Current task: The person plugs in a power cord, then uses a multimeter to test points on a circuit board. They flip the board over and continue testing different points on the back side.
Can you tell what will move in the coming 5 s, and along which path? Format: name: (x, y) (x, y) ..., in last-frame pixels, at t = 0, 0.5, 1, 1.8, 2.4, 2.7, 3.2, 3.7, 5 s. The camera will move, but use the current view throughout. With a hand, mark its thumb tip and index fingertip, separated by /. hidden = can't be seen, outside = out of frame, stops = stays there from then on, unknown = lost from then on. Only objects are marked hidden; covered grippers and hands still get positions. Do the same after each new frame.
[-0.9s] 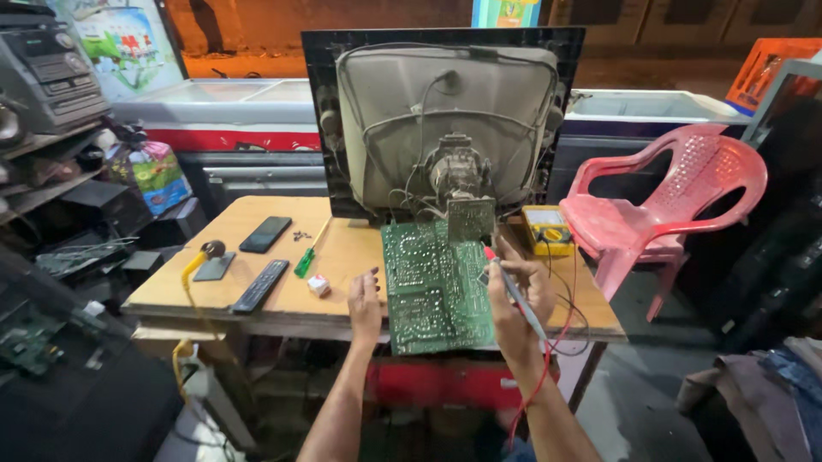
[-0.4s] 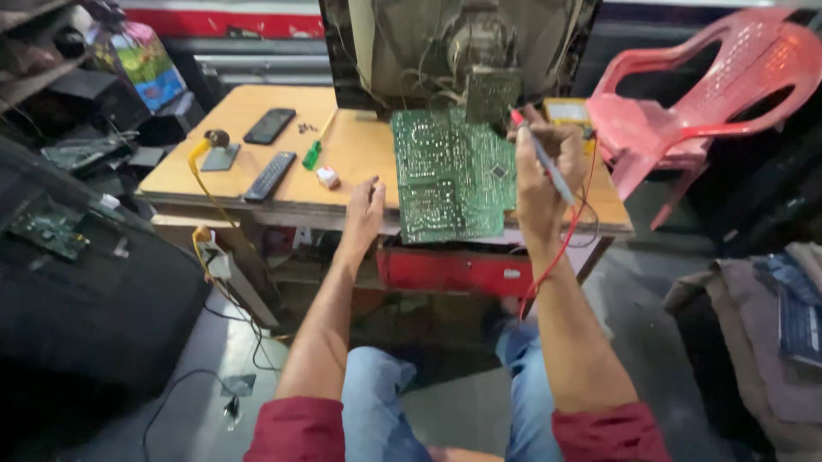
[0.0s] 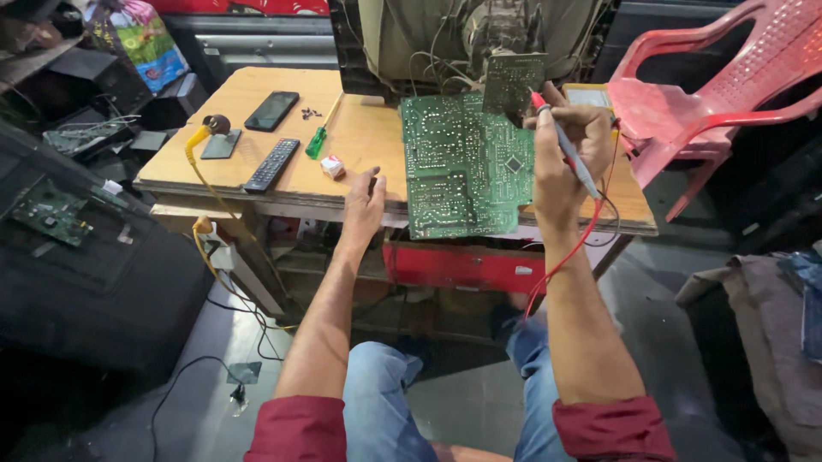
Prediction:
red and grey multimeter test probe: (568, 148) (558, 149) (551, 150) (552, 154) stops
left hand: (384, 171)/(379, 160) (387, 179)/(382, 167) (370, 175)/(374, 165) (488, 292)/(490, 277) (505, 312)/(503, 286) (510, 312)/(507, 278) (506, 295)/(505, 243) (472, 130)/(474, 43) (471, 122)/(488, 49)
right hand: (546, 118)/(557, 115) (538, 123)/(547, 119) (530, 125)/(536, 119) (531, 128)/(537, 121) (530, 132)/(536, 123) (530, 133)/(536, 125) (531, 133)/(538, 125) (528, 131)/(536, 122) (522, 132)/(531, 119)

